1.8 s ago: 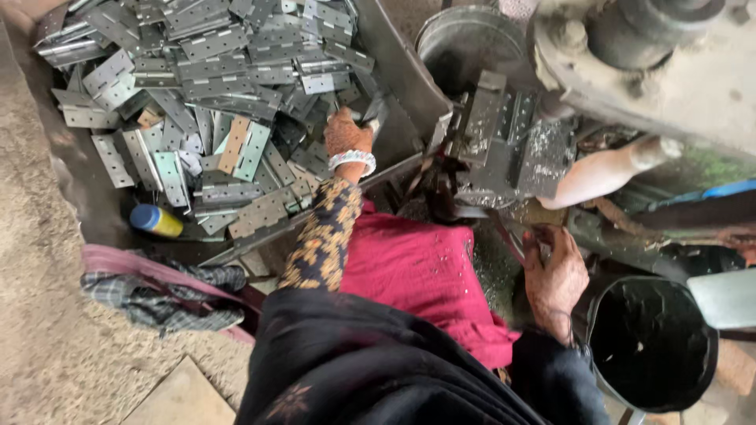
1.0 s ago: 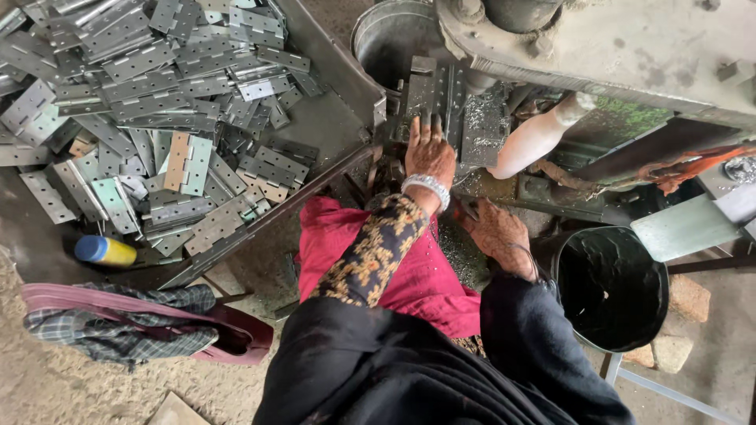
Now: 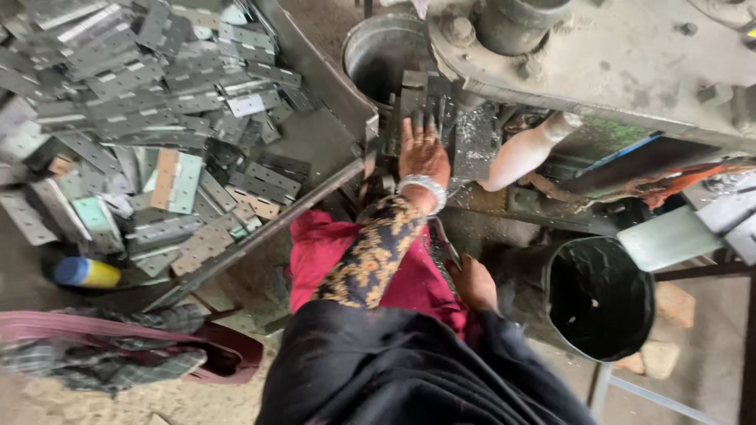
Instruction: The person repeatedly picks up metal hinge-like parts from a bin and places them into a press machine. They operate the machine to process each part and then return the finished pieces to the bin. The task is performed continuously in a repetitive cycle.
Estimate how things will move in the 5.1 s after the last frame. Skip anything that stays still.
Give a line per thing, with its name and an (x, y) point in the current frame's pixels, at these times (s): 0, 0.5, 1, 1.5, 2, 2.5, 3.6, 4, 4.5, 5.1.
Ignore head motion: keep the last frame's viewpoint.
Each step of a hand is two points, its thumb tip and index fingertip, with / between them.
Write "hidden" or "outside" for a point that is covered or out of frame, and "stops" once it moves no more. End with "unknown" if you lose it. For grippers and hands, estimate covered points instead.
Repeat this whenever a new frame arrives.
steel butt hinge: (438, 106) (438, 113) (438, 101) (437, 124) (436, 115) (437, 114) (437, 110) (439, 102) hidden hidden
steel butt hinge: (269, 183) (269, 183) (269, 183) (269, 183) (269, 183) (269, 183) (269, 183) (269, 183) (276, 181) (262, 166)
tubular metal press lever: (446, 246) (446, 242) (459, 231) (455, 222) (457, 227) (446, 247) (446, 241) (450, 246) (457, 229) (478, 208)
left hand: (436, 149)/(433, 132) (437, 141)/(434, 124) (459, 151)/(456, 142) (441, 173)/(433, 168) (439, 167)/(432, 164) (442, 163)/(433, 151) (435, 154)/(428, 139) (442, 139)/(433, 127) (282, 174)/(290, 151) (272, 178)/(272, 157)
right hand: (451, 251)/(467, 254) (445, 254)/(454, 254) (456, 226)/(467, 216) (444, 231)/(459, 221) (448, 240)/(465, 234) (449, 255)/(460, 259) (444, 252)/(457, 256) (447, 258)/(459, 259) (468, 213)/(486, 200) (378, 228)/(383, 209)

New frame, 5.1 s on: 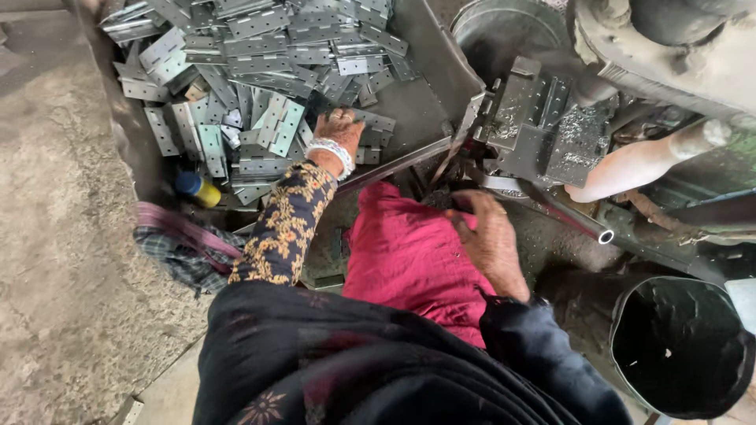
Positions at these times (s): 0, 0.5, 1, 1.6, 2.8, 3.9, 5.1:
steel butt hinge: (352, 128) (388, 142) (520, 150) (542, 111) (547, 99) (545, 123) (541, 117)
tubular metal press lever: (567, 215) (567, 215) (548, 223) (531, 230) stops
left hand: (357, 142)/(361, 121) (394, 151)/(382, 133) (492, 170)/(500, 155) (526, 165)/(517, 159) (522, 152)/(522, 142) (546, 157)/(548, 139) (534, 175)/(515, 165)
right hand: (452, 211)/(461, 193) (422, 189)/(427, 169) (509, 191)/(535, 167) (527, 246)/(544, 246) (519, 258)/(535, 268) (526, 228)/(541, 223) (521, 236)/(541, 223)

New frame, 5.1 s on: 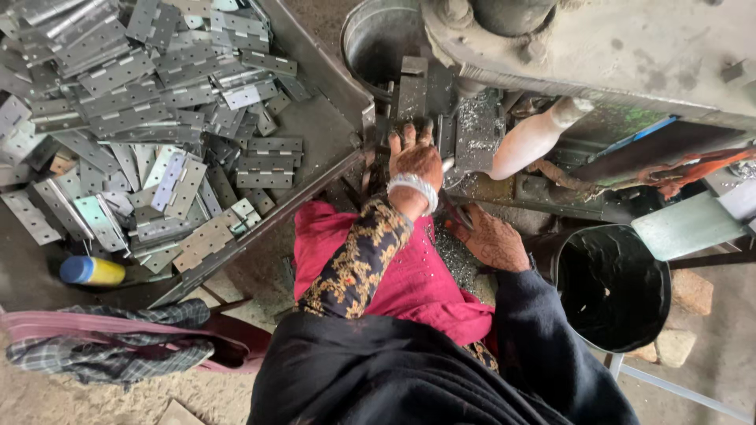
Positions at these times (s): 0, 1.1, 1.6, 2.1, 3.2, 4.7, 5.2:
steel butt hinge: (441, 112) (441, 96) (437, 94) hidden hidden hidden hidden
steel butt hinge: (266, 172) (266, 172) (266, 172) (274, 159) (441, 105) (422, 138) (442, 102)
tubular metal press lever: (462, 217) (450, 233) (456, 234) (461, 211) (455, 243) (461, 228) (458, 222)
left hand: (450, 166)/(432, 159) (437, 137)/(431, 129) (438, 128)/(435, 116) (282, 160)/(274, 145) (442, 160)/(434, 156) (434, 167)/(425, 154) (451, 143)/(449, 145)
right hand: (453, 225)/(468, 208) (450, 245)/(459, 245) (456, 250)/(461, 250) (474, 199)/(491, 188) (452, 248)/(462, 244) (471, 220)/(482, 205) (455, 227)/(469, 220)

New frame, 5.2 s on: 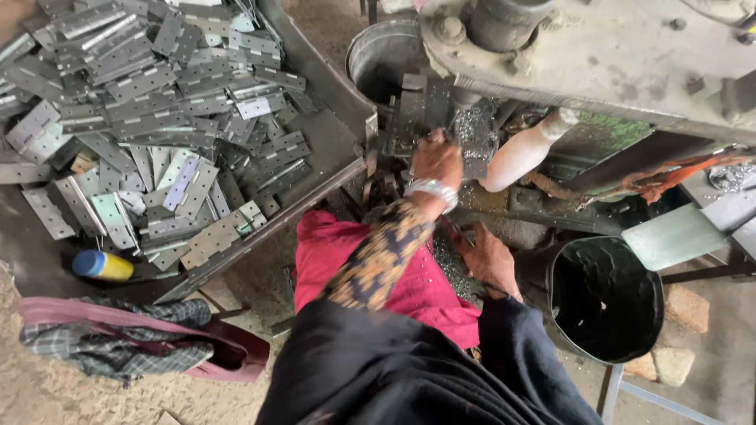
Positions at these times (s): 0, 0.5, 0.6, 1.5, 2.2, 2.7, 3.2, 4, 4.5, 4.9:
steel butt hinge: (281, 152) (281, 152) (281, 152) (281, 152) (276, 152) (301, 158) (431, 139) (439, 108) (438, 118) (439, 109)
tubular metal press lever: (455, 231) (451, 249) (451, 248) (452, 243) (462, 229) (457, 234) (452, 234) (452, 246) stops
left hand: (448, 156)/(447, 157) (440, 163)/(434, 160) (438, 162)/(434, 162) (438, 152)/(434, 143) (290, 154)/(278, 132) (313, 157)/(303, 149) (444, 180)/(434, 175) (439, 157)/(438, 143) (437, 151)/(434, 137) (441, 139)/(437, 127)
right hand: (452, 236)/(466, 230) (452, 253)/(466, 252) (451, 255)/(465, 259) (451, 254)/(464, 252) (474, 211)/(490, 199) (468, 228)/(482, 213) (448, 239)/(466, 227) (449, 254)/(464, 249) stops

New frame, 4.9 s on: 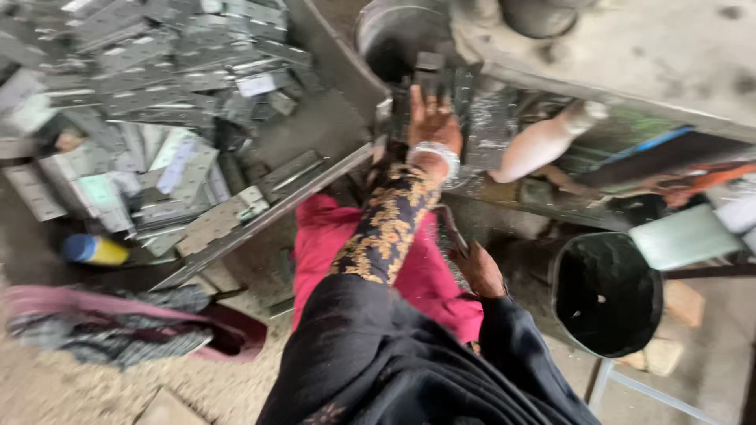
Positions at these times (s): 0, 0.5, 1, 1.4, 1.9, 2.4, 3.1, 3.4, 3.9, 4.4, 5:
steel butt hinge: (294, 175) (294, 175) (294, 175) (294, 175) (294, 175) (294, 175) (294, 175) (303, 162) (449, 115) (450, 104) (451, 91)
tubular metal press lever: (454, 231) (471, 216) (462, 210) (462, 223) (456, 229) (455, 233) (462, 228) (464, 215) (469, 219) (457, 238) (457, 219)
left hand: (452, 124)/(448, 111) (466, 145)/(464, 136) (445, 158)/(437, 155) (450, 156)/(441, 146) (449, 146)/(445, 143) (449, 136)/(444, 134) (387, 147)/(386, 137) (302, 170)/(293, 148) (456, 163)/(434, 145) (452, 150)/(440, 142) (447, 139)/(445, 119)
right hand: (451, 245)/(469, 239) (481, 200)/(506, 181) (460, 224)/(482, 203) (452, 240)/(473, 237) (459, 239)/(474, 233) (451, 239)/(470, 236) (475, 232)/(488, 213) (473, 199)/(498, 184) (458, 222)/(483, 204) (452, 247)/(471, 246) (456, 240)/(474, 236)

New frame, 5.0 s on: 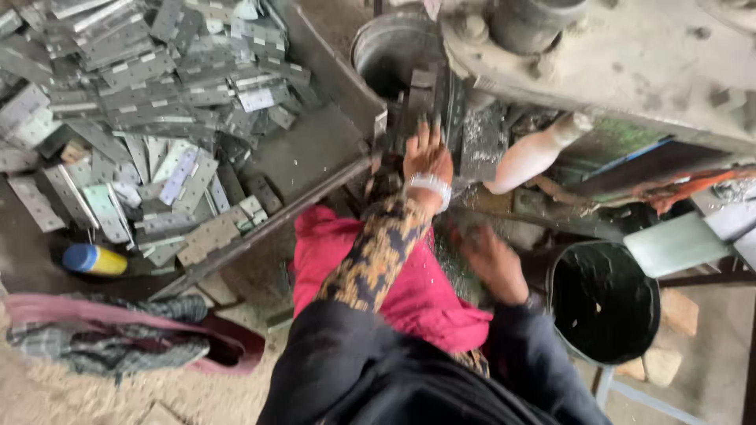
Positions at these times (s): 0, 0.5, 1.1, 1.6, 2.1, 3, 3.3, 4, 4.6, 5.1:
steel butt hinge: (444, 106) (443, 111) (429, 169) (441, 135) (446, 123) (444, 114) (444, 112) (445, 108) hidden hidden
steel butt hinge: hidden hidden hidden hidden hidden hidden hidden hidden (277, 58) (293, 147)
tubular metal press lever: (454, 230) (452, 235) (465, 225) (461, 222) (456, 245) (451, 233) (452, 230) (450, 246) (474, 209) (474, 209)
left hand: (442, 152)/(440, 133) (442, 137)/(436, 129) (446, 182)/(452, 169) (447, 175)/(436, 160) (449, 164)/(443, 160) (443, 154)/(435, 145) (443, 154)/(436, 141) (442, 137)/(438, 124) (302, 61)/(302, 41) (308, 154)/(303, 149)
right hand: (453, 251)/(471, 247) (449, 249)/(471, 242) (481, 200)/(507, 183) (456, 221)/(484, 200) (450, 255)/(469, 257) (446, 250)/(465, 244) (448, 250)/(468, 244) (447, 260)/(461, 257) (487, 199)/(523, 170) (395, 219)/(404, 189)

